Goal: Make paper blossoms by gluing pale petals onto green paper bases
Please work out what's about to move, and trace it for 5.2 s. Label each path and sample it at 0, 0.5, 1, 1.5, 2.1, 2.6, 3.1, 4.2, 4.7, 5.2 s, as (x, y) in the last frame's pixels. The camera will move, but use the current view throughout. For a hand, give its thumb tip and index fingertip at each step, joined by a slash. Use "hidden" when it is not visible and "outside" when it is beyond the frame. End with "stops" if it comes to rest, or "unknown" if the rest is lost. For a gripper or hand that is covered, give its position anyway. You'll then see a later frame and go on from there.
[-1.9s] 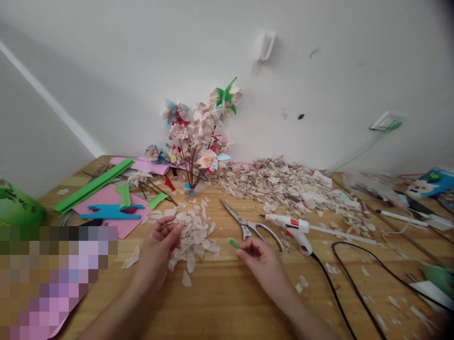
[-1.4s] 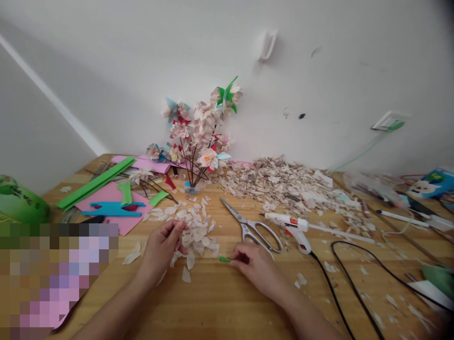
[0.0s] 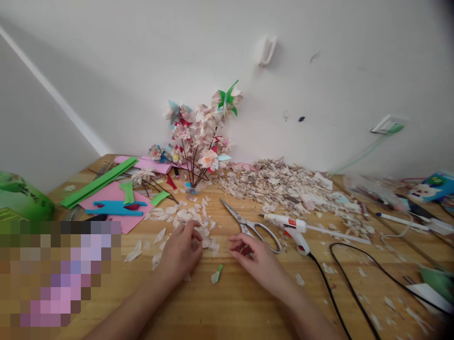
white hot glue gun: (290, 226) (290, 226) (290, 226) (290, 226) (290, 226) (290, 226) (290, 226) (241, 251) stops
left hand: (196, 243)/(201, 228) (195, 247)/(206, 233) (201, 242)/(197, 226) (205, 242)/(199, 229) (209, 246)/(199, 233) (209, 244)/(198, 230) (208, 242)/(195, 229) (202, 236)/(185, 223) stops
right hand: (233, 251)/(227, 243) (229, 249)/(222, 239) (213, 243)/(214, 224) (214, 250)/(210, 228) (218, 256)/(208, 236) (217, 257)/(208, 238) (301, 251)/(312, 254) (231, 260)/(243, 263) (229, 261)/(239, 263) (229, 262)/(238, 264)

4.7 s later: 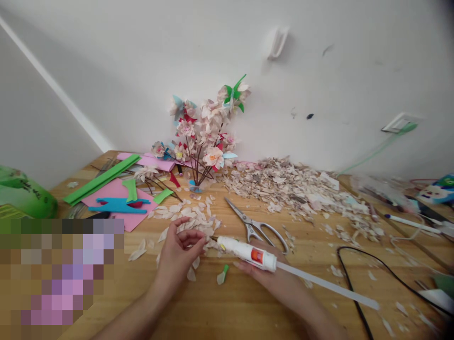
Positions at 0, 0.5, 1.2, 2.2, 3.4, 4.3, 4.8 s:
white hot glue gun: (248, 253) (248, 254) (247, 254) (248, 255) (276, 245) (277, 211) (296, 235)
silver scissors: (253, 226) (253, 226) (253, 226) (253, 226) (253, 226) (242, 207) (241, 206)
right hand: (236, 262)/(247, 265) (236, 263)/(246, 266) (234, 261)/(247, 268) (234, 263)/(244, 267) (264, 250)/(260, 253) (266, 212)/(265, 222) (291, 243)/(285, 235)

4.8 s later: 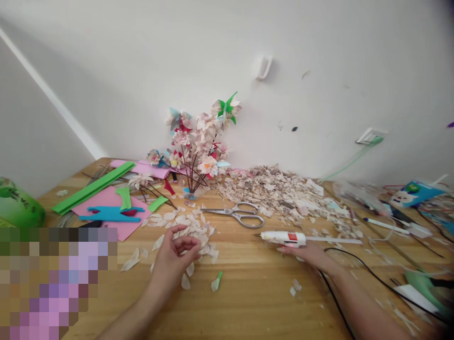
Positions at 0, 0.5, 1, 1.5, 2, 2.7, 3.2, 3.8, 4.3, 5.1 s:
green paper blossom base: (219, 279) (219, 279) (219, 279) (215, 275) (221, 264) (232, 253) (227, 265) (224, 271) (224, 270) (226, 258)
pale petal: (201, 245) (201, 244) (202, 247) (203, 246) (202, 246) (214, 255) (216, 260) (220, 267) (220, 267) (221, 259)
left hand: (202, 243)/(185, 229) (202, 242)/(186, 229) (205, 243)/(188, 229) (205, 244)/(188, 230) (205, 242)/(188, 230) (213, 253)/(199, 238) (214, 260)/(201, 240) (217, 269)/(207, 246) (217, 269)/(208, 246) (220, 264)/(204, 240)
right hand: (281, 247)/(275, 240) (303, 259)/(316, 255) (227, 272)/(220, 274) (224, 284)/(215, 277) (221, 269)/(226, 271) (224, 265)/(229, 258) (231, 261)/(223, 262) (230, 265)/(222, 268) (230, 264)/(223, 267) (219, 268)/(227, 263)

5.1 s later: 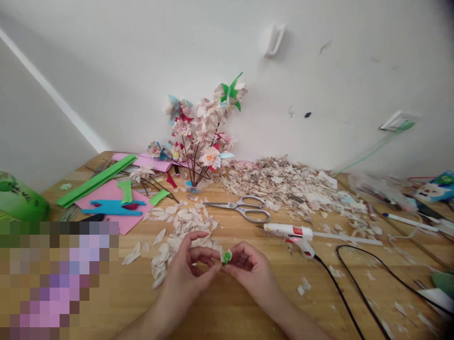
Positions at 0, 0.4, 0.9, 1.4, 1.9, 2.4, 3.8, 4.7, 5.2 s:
green paper blossom base: (228, 256) (226, 259) (225, 259) (225, 259) (227, 256) (228, 252) (222, 272) stops
left hand: (221, 261)/(206, 236) (221, 263)/(206, 238) (222, 261)/(204, 240) (222, 263)/(201, 243) (225, 266)/(204, 243) (228, 270)/(203, 238) (183, 227)/(176, 211) (180, 227)/(180, 217) (183, 230)/(182, 219)
right hand: (220, 266)/(229, 260) (218, 269)/(226, 263) (218, 267)/(225, 263) (220, 266)/(225, 265) (224, 266)/(228, 254) (227, 258)/(234, 240) (229, 286)/(225, 265) (218, 245)/(210, 232) (216, 238)/(216, 225)

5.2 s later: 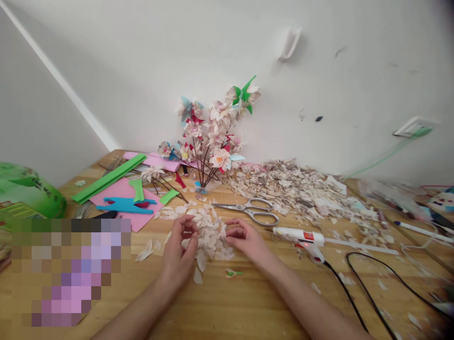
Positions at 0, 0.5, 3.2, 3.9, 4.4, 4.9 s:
white hot glue gun: (303, 238) (303, 238) hidden (253, 255) stops
left hand: (195, 230)/(193, 219) (213, 238)/(206, 230) (212, 238)/(197, 228) stops
right hand: (226, 239)/(226, 226) (225, 249)/(211, 237) unknown

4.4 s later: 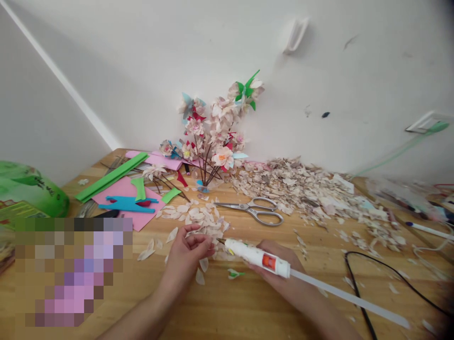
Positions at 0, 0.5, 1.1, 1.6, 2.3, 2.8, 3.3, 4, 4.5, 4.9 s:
green paper blossom base: (235, 274) (235, 274) (235, 274) (235, 274) (235, 274) (235, 274) (235, 274) (245, 258) (245, 273) (242, 273)
white hot glue gun: (258, 258) (255, 256) (256, 257) (258, 261) (256, 257) (277, 240) (281, 239) stops
pale petal: (215, 243) (215, 243) (215, 244) (214, 242) (215, 243) (214, 242) (214, 242) (220, 246) (234, 264) (233, 264)
left hand: (214, 236)/(198, 228) (214, 236)/(198, 228) (214, 237)/(199, 228) (214, 236)/(199, 228) (214, 237)/(200, 228) (215, 236)/(199, 228) (215, 237)/(200, 229) (222, 243)/(207, 231) (233, 264)/(221, 243) (233, 263)/(221, 243)
right hand: (248, 260)/(258, 266) (248, 260)/(259, 268) (248, 260)/(259, 267) (254, 260)/(262, 270) (252, 258)/(260, 266) (271, 246)/(270, 237) (298, 278)/(315, 285) (246, 259)/(257, 250) (247, 263)/(262, 262) (244, 264)/(259, 263)

